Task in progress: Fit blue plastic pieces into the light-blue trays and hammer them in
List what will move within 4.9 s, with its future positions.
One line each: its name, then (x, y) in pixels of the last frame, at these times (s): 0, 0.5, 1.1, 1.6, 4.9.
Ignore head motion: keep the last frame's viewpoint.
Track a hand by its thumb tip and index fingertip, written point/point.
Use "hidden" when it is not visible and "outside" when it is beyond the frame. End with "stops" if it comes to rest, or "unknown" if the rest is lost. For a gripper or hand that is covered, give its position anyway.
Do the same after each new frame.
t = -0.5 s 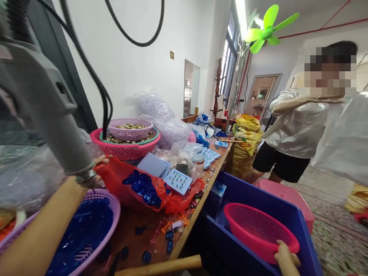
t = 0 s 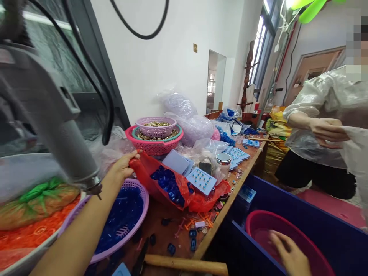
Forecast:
red plastic bag of blue pieces: (164, 181) (168, 183) (170, 176) (167, 177) (171, 191)
light-blue tray with clear pieces: (121, 271) (121, 271) (121, 271) (121, 271) outside
heap of blue plastic pieces: (166, 179) (165, 178) hidden hidden (167, 195)
right hand: (271, 226)/(268, 233) (182, 168)/(187, 175) (162, 144)/(164, 148) (166, 143)/(167, 146) (184, 273)/(175, 260)

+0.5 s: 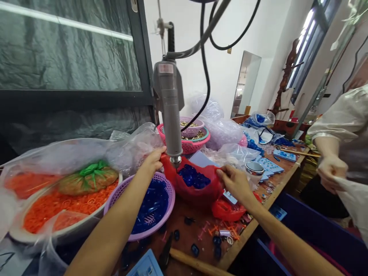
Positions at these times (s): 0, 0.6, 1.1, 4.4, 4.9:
red plastic bag of blue pieces: (194, 182) (196, 175) (192, 176) (197, 191) (197, 191)
wooden-handled hammer: (197, 263) (197, 263) (208, 269) (196, 265) (198, 260)
light-blue tray with clear pieces: (146, 266) (146, 266) (146, 266) outside outside
heap of blue plastic pieces: (194, 177) hidden hidden (194, 194) (194, 194)
right hand: (214, 170)/(218, 178) (194, 143)/(196, 147) (198, 143)/(199, 146) outside/(197, 260) unknown

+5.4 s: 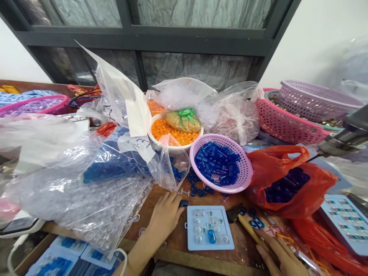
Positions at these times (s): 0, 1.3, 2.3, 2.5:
wooden-handled hammer: (252, 232) (242, 233) (239, 233) (238, 233)
small blue plastic piece: (183, 203) (214, 212) (210, 213) (211, 214)
left hand: (179, 205)/(183, 201) (209, 218)/(215, 214) stops
right hand: (262, 248)/(255, 232) (244, 245)/(238, 226) unknown

